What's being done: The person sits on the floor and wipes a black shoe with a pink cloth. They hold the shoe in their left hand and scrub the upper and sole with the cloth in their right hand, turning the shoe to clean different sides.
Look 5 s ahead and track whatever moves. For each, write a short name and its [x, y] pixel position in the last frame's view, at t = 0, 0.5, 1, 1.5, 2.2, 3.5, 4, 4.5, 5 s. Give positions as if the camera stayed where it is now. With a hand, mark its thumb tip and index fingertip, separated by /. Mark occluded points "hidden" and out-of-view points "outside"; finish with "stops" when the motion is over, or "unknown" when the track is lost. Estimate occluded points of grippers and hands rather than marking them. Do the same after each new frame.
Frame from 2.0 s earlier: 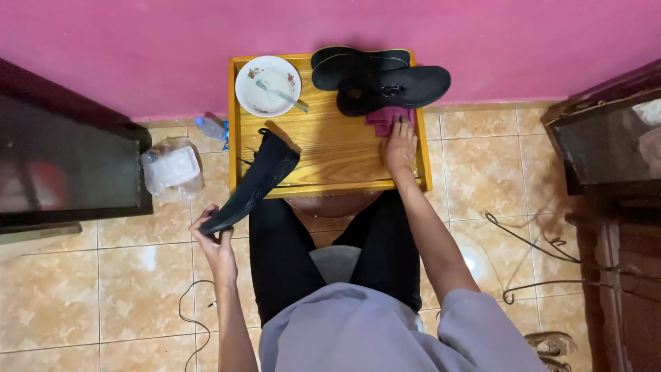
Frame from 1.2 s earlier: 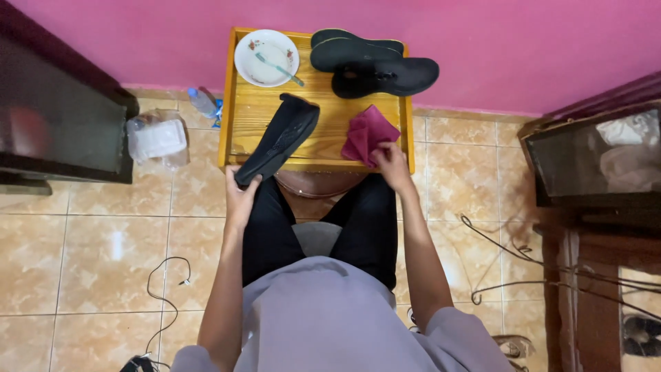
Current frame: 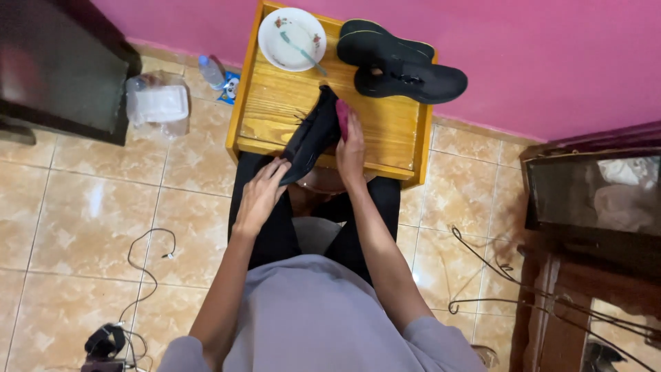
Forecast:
black shoe: [314, 135] [311, 124] [317, 123] [326, 116] [327, 118] [319, 120] [324, 119] [324, 115] [324, 111]
pink cloth: [342, 119] [315, 145] [369, 130] [328, 144] [374, 114] [342, 112] [353, 124] [298, 155] [277, 165]
left hand: [287, 184]/[291, 165] [299, 184]/[299, 165] [290, 169]/[292, 148] [294, 165]/[301, 144] [294, 168]/[302, 142] [297, 158]/[303, 134] [298, 162]/[304, 138] [291, 162]/[282, 137] [293, 165]/[292, 141]
right hand: [345, 134]/[347, 110] [319, 161]/[317, 138] [373, 141]/[373, 123] [328, 165]/[325, 130] [375, 124]/[379, 94] [359, 118]/[347, 101] [343, 142]/[339, 108] [303, 177]/[289, 145] [286, 185]/[275, 155]

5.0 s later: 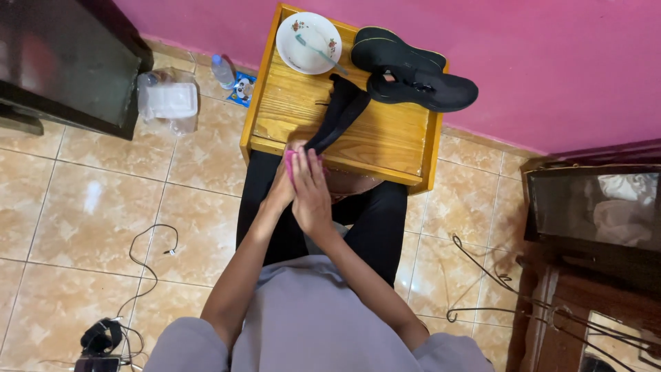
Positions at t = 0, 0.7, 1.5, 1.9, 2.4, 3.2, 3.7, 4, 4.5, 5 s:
black shoe: [338, 115] [331, 124] [329, 122] [326, 126] [329, 124] [328, 123] [333, 124] [335, 126] [336, 133] [328, 130]
pink cloth: [292, 165] [342, 138] [324, 147] [357, 138] [360, 139] [354, 146] [365, 129] [374, 121] [375, 140] [322, 160]
left hand: [305, 167]/[305, 143] [307, 169]/[306, 153] [300, 167]/[296, 154] [299, 170]/[296, 154] [298, 170]/[306, 142] [297, 169]/[307, 144] [298, 173]/[309, 150] [294, 174]/[306, 153] [291, 174]/[306, 152] [291, 168]/[302, 142]
right hand: [300, 185]/[291, 155] [347, 159]/[350, 128] [324, 161]/[317, 144] [346, 136]/[341, 125] [347, 139]/[339, 126] [339, 151]/[334, 130] [361, 107]/[355, 98] [370, 119]/[362, 102] [368, 147]/[370, 117] [322, 182]/[323, 147]

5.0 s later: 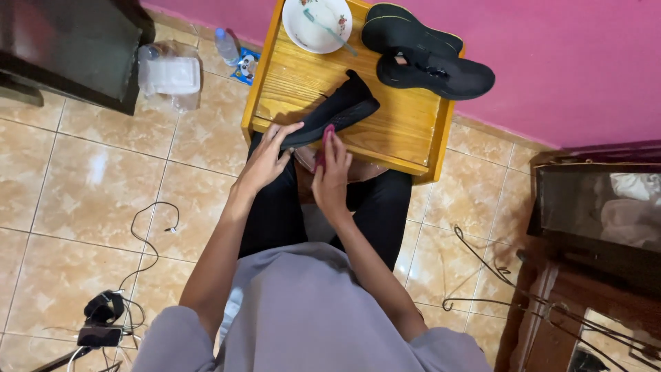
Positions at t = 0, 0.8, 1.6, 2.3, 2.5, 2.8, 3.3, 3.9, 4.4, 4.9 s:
black shoe: [333, 112] [332, 108] [331, 109] [353, 101] [354, 99] [351, 102] [339, 110] [352, 100] [325, 114] [315, 113]
pink cloth: [325, 144] [390, 130] [360, 101] [320, 143] [321, 139] [326, 137] [379, 108] [328, 130] [348, 115] [352, 104]
left hand: [292, 151]/[305, 124] [296, 148]/[301, 120] [307, 144]/[309, 112] [321, 165]/[314, 123] [321, 160]/[318, 122] [310, 153]/[312, 130] [304, 147]/[308, 119] [308, 150]/[310, 126] [296, 147]/[297, 126] [278, 144]/[278, 124]
right hand: [324, 167]/[326, 130] [401, 133]/[400, 127] [355, 121]/[362, 97] [328, 159]/[317, 137] [325, 149]/[322, 127] [329, 141]/[330, 120] [386, 127]/[383, 101] [336, 157]/[326, 128] [358, 130]/[350, 107] [355, 135]/[358, 101]

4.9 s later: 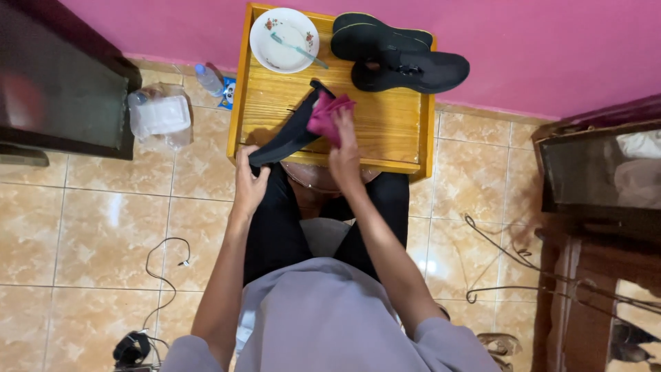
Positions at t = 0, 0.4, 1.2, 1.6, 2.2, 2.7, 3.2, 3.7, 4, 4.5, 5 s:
black shoe: [295, 131] [307, 122] [290, 131] [306, 121] [293, 121] [285, 131] [292, 129] [307, 112] [314, 107] [299, 121] [293, 126]
pink cloth: [328, 117] [264, 170] [330, 118] [263, 174] [270, 167] [369, 125] [327, 129] [310, 156] [306, 163] [304, 143] [327, 112]
left hand: [264, 167]/[260, 148] [270, 166]/[257, 154] [263, 164]/[256, 156] [264, 159]/[259, 156] [265, 167]/[257, 160] [260, 173]/[258, 158] [286, 167]/[288, 155] [305, 167]/[303, 149] [307, 169]/[307, 147] [271, 172]/[280, 147] [264, 172]/[268, 145]
right hand: [338, 146]/[334, 113] [288, 187]/[260, 165] [338, 143]/[340, 112] [285, 192]/[262, 165] [286, 184]/[274, 151] [369, 130]/[375, 119] [324, 155]/[318, 142] [316, 179]/[312, 146] [316, 186]/[301, 159] [318, 165]/[305, 132] [339, 127]/[333, 105]

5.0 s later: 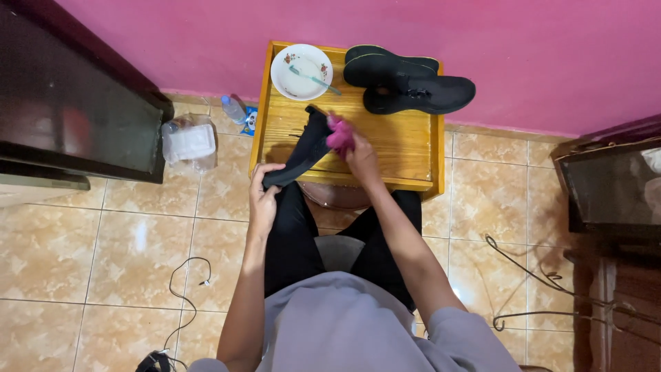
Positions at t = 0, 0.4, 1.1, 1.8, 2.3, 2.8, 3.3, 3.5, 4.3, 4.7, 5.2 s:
black shoe: [307, 148] [307, 150] [303, 155] [305, 154] [314, 142] [315, 138] [296, 157] [307, 151] [316, 144] [307, 148] [305, 151]
pink cloth: [339, 135] [338, 133] [333, 140] [335, 128] [311, 156] [295, 167] [325, 142] [347, 131] [316, 162] [315, 159] [355, 128]
left hand: [280, 190]/[283, 166] [278, 190]/[281, 167] [283, 189]/[283, 163] [280, 190]/[278, 163] [285, 184]/[286, 158] [285, 175]/[280, 173] [283, 188]/[279, 165] [283, 188]/[280, 166] [288, 190]/[283, 169] [281, 192]/[275, 175] [275, 192]/[267, 174]
right hand: [350, 149]/[344, 129] [345, 146]/[340, 131] [348, 156]/[334, 132] [339, 154]/[333, 128] [318, 174]/[309, 149] [300, 182]/[290, 170] [335, 154]/[327, 138] [349, 134]/[346, 122] [322, 191]/[317, 160] [309, 177]/[313, 158] [356, 126]/[348, 125]

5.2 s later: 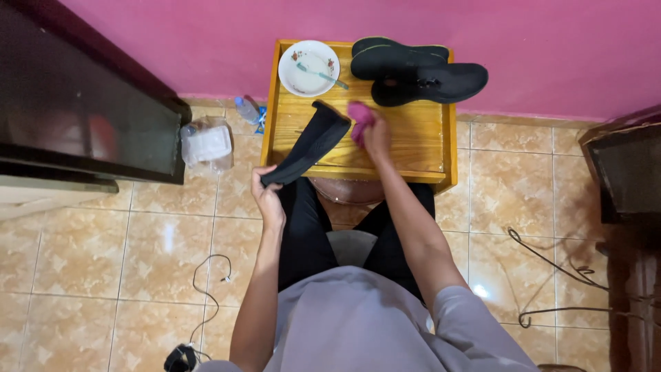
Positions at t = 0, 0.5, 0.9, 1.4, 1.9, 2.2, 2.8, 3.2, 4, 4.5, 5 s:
black shoe: [310, 145] [316, 145] [332, 131] [336, 127] [322, 135] [315, 139] [295, 153] [301, 146] [290, 148] [301, 144] [317, 142]
pink cloth: [360, 120] [332, 139] [339, 162] [327, 167] [297, 174] [299, 170] [318, 143] [361, 129] [381, 181] [392, 183] [392, 169]
left hand: [282, 186]/[273, 168] [304, 184]/[300, 167] [323, 175]/[324, 161] [327, 167]/[313, 161] [294, 170]/[278, 172] [280, 194]/[270, 179] [278, 191]/[265, 176] [271, 193]/[263, 175] [326, 153]/[309, 127] [341, 131]/[337, 94] [320, 167]/[303, 146]
right hand: [361, 118]/[354, 117] [332, 165]/[326, 140] [345, 191]/[336, 156] [330, 180]/[320, 167] [293, 183]/[291, 173] [298, 177]/[296, 162] [315, 160]/[316, 140] [366, 136]/[365, 123] [380, 191]/[386, 181] [389, 189]/[398, 182] [389, 183]/[397, 170]

